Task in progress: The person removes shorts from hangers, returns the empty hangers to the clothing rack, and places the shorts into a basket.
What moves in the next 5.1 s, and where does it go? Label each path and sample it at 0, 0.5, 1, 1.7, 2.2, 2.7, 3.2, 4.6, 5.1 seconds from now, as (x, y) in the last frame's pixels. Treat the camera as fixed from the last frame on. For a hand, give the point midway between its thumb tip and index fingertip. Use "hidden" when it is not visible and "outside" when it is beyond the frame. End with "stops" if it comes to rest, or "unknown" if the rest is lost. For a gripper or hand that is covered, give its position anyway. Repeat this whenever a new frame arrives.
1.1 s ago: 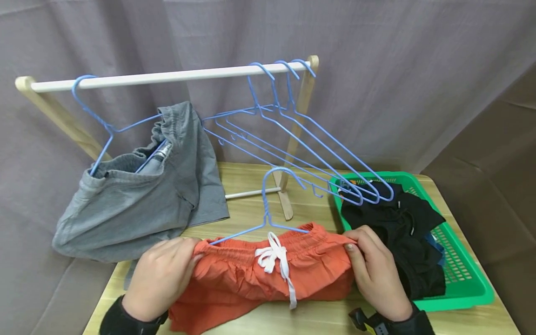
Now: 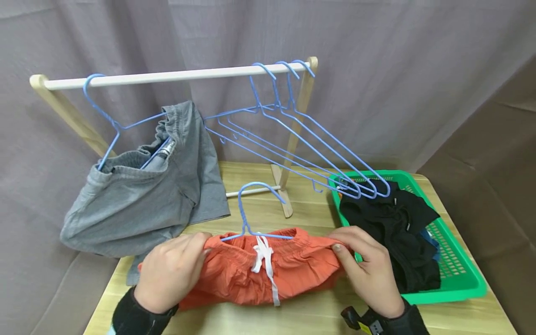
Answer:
orange shorts: (261, 270) (253, 265) (255, 263) (249, 267) (252, 268) (248, 269) (237, 278) (229, 284) (228, 286)
blue wire hanger: (247, 236) (226, 231) (220, 226) (232, 227) (226, 230) (216, 222) (229, 233) (296, 236) (311, 237)
left hand: (215, 241) (200, 243) (195, 241) (206, 240) (202, 245) (198, 240) (206, 246) (201, 251) (196, 248)
right hand: (338, 240) (357, 238) (371, 239) (355, 237) (358, 237) (350, 244) (342, 246) (393, 249) (406, 256)

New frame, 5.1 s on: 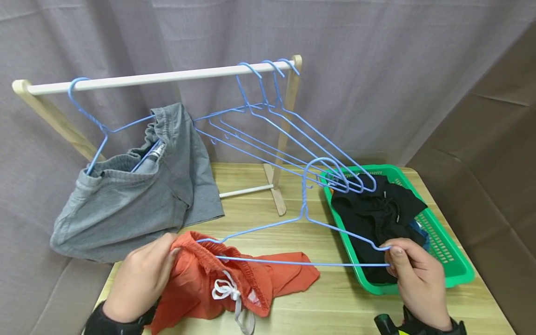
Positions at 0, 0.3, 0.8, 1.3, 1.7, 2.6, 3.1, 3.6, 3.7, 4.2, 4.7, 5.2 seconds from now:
orange shorts: (222, 284) (227, 282) (238, 284) (243, 284) (235, 286) (231, 285) (231, 285) (231, 285) (231, 285) (231, 285) (231, 285) (224, 284)
blue wire hanger: (303, 233) (313, 226) (302, 220) (281, 214) (270, 199) (246, 145) (238, 135) (233, 117) (235, 122) (240, 137) (247, 135) (247, 135)
left hand: (188, 248) (192, 246) (221, 257) (238, 271) (220, 272) (207, 274) (208, 274) (207, 271) (207, 272) (209, 274) (207, 275) (207, 278)
right hand: (394, 247) (402, 248) (399, 250) (382, 242) (367, 224) (318, 166) (304, 148) (298, 141) (300, 147) (305, 171) (315, 213) (272, 264)

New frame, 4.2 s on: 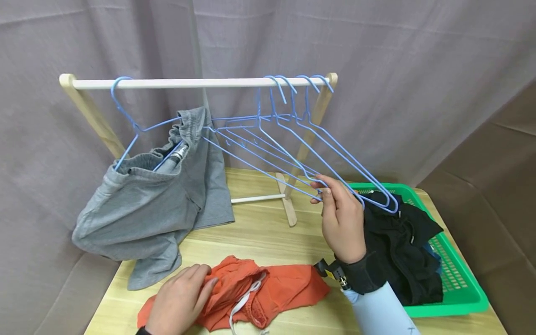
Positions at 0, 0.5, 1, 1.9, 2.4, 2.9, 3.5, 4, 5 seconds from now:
orange shorts: (245, 292) (245, 292) (237, 291) (210, 294) (216, 296) (284, 286) (444, 231) (434, 240) (418, 253)
left hand: (223, 280) (220, 280) (221, 284) (212, 285) (214, 282) (216, 282) (226, 284) stops
right hand: (329, 181) (333, 223) (285, 273) (214, 304) (241, 297) (311, 268) (492, 229) unknown

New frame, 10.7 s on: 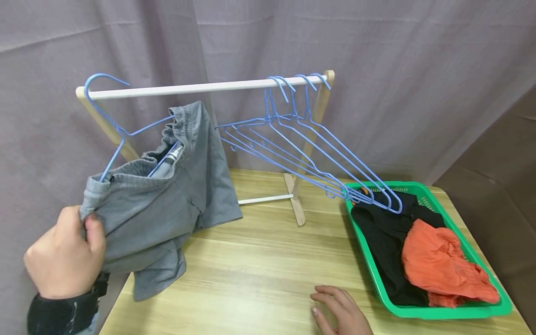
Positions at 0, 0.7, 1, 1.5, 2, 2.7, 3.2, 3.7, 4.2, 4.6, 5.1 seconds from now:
gray shorts: (159, 200) (175, 231) (192, 242) (246, 265) (265, 276) (271, 277) (275, 281) (276, 279) (279, 275) (270, 275) (266, 278)
blue wire hanger: (130, 150) (171, 191) (193, 211) (245, 248) (267, 254) (266, 246) (262, 253) (257, 255) (241, 247) (232, 244) (240, 247)
left hand: (94, 217) (106, 247) (122, 256) (170, 273) (199, 268) (222, 254) (234, 256) (235, 255) (222, 252) (215, 251) (222, 250)
right hand: (319, 300) (326, 292) (335, 277) (354, 241) (350, 244) (348, 250) (342, 257) (357, 260) (380, 259) (371, 263) (340, 270)

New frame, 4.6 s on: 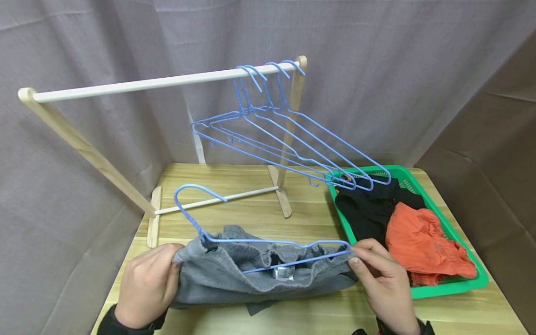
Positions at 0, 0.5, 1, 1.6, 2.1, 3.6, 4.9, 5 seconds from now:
gray shorts: (255, 273) (250, 277) (254, 280) (258, 282) (258, 282) (247, 283) (251, 280) (252, 280)
blue wire hanger: (209, 248) (219, 249) (232, 253) (240, 256) (263, 252) (323, 233) (305, 218) (294, 210)
left hand: (193, 256) (201, 254) (210, 256) (216, 259) (215, 260) (201, 251) (219, 255) (221, 255)
right hand: (355, 252) (326, 261) (337, 246) (341, 259) (363, 253) (424, 257) (409, 244) (395, 239)

